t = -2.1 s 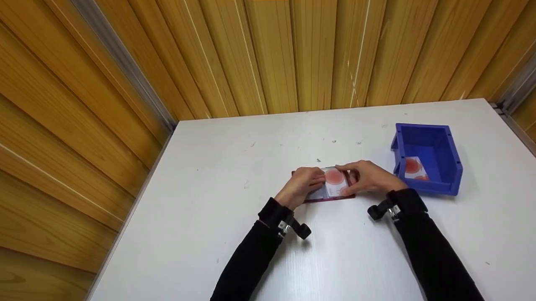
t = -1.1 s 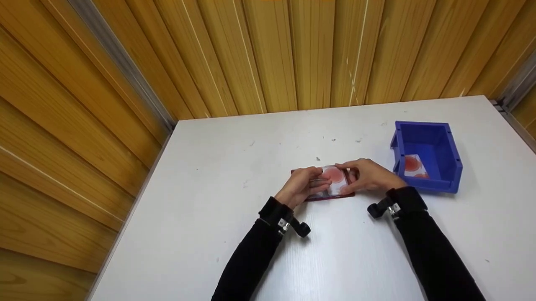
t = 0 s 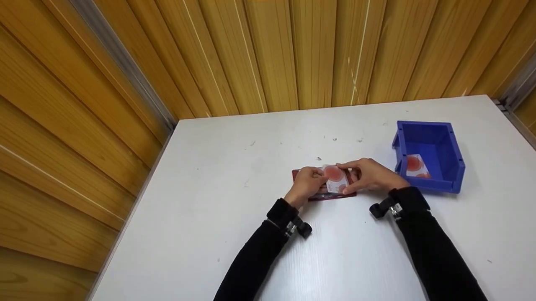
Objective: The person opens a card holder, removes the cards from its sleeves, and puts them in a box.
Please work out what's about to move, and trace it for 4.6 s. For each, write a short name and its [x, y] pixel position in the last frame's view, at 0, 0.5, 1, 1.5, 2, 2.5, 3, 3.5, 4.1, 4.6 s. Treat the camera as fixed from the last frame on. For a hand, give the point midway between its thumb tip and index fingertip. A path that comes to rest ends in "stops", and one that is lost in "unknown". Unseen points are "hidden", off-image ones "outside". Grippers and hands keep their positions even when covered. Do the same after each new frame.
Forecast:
white card with red circles: [335, 179] [323, 178] [317, 175] [317, 163] [323, 166] [327, 171] [339, 161] [411, 135] [420, 146] hidden
left hand: [333, 181] [320, 180] [314, 177] [314, 166] [319, 169] [327, 175] [320, 182] stops
right hand: [344, 182] [345, 182] [344, 182] [345, 182] [337, 150] [335, 158] [349, 147] [428, 119] [437, 131] [413, 151]

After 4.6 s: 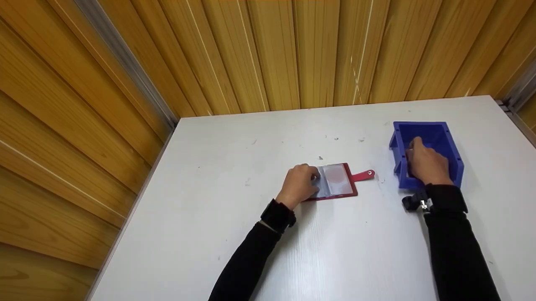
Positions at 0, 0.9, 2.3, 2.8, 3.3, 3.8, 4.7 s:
left hand: [321, 186] [322, 186] [321, 186] [322, 186] [321, 165] [314, 181] [334, 175]
right hand: [415, 151] [412, 155] [343, 179] [348, 183] [334, 182] [332, 184] [345, 181]

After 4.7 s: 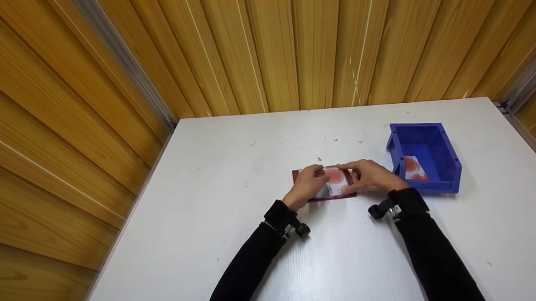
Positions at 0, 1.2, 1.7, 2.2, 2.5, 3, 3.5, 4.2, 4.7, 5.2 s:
white card with red circles: [337, 181] [337, 181] [338, 180] [338, 180] [338, 180] [337, 180] [334, 180] [319, 180] [317, 165] [319, 166]
left hand: [332, 176] [333, 183] [333, 181] [335, 181] [335, 181] [335, 181] [332, 181] [316, 180] [313, 167] [315, 167]
right hand: [344, 182] [344, 183] [345, 182] [345, 182] [345, 182] [344, 183] [345, 183] [346, 183] [346, 183] [339, 167]

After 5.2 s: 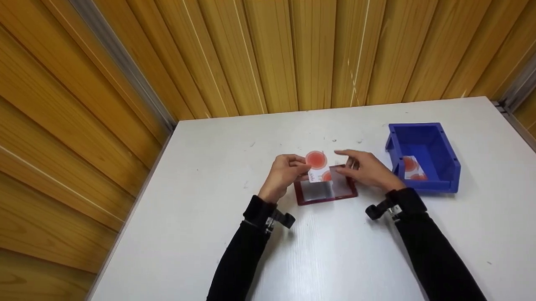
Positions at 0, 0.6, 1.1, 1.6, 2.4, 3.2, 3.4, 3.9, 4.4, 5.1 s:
white card with red circles: [318, 166] [327, 173] [348, 157] [449, 138] [410, 153] hidden hidden hidden hidden [414, 170]
left hand: [314, 168] [329, 175] [321, 180] [318, 186] [317, 187] [317, 188] [317, 188] [318, 187] [319, 186] [321, 184]
right hand: [339, 167] [335, 161] [358, 144] [470, 126] [427, 140] [411, 155] [411, 155] [414, 155] [402, 133] [340, 174]

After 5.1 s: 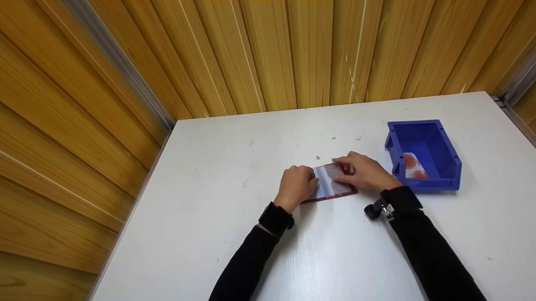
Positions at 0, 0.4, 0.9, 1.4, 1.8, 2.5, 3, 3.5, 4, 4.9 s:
left hand: [320, 182] [320, 181] [319, 181] [319, 181] [320, 179] [313, 183] [310, 187] stops
right hand: [339, 172] [338, 177] [340, 177] [343, 181] [340, 177] [326, 186] [342, 180] stops

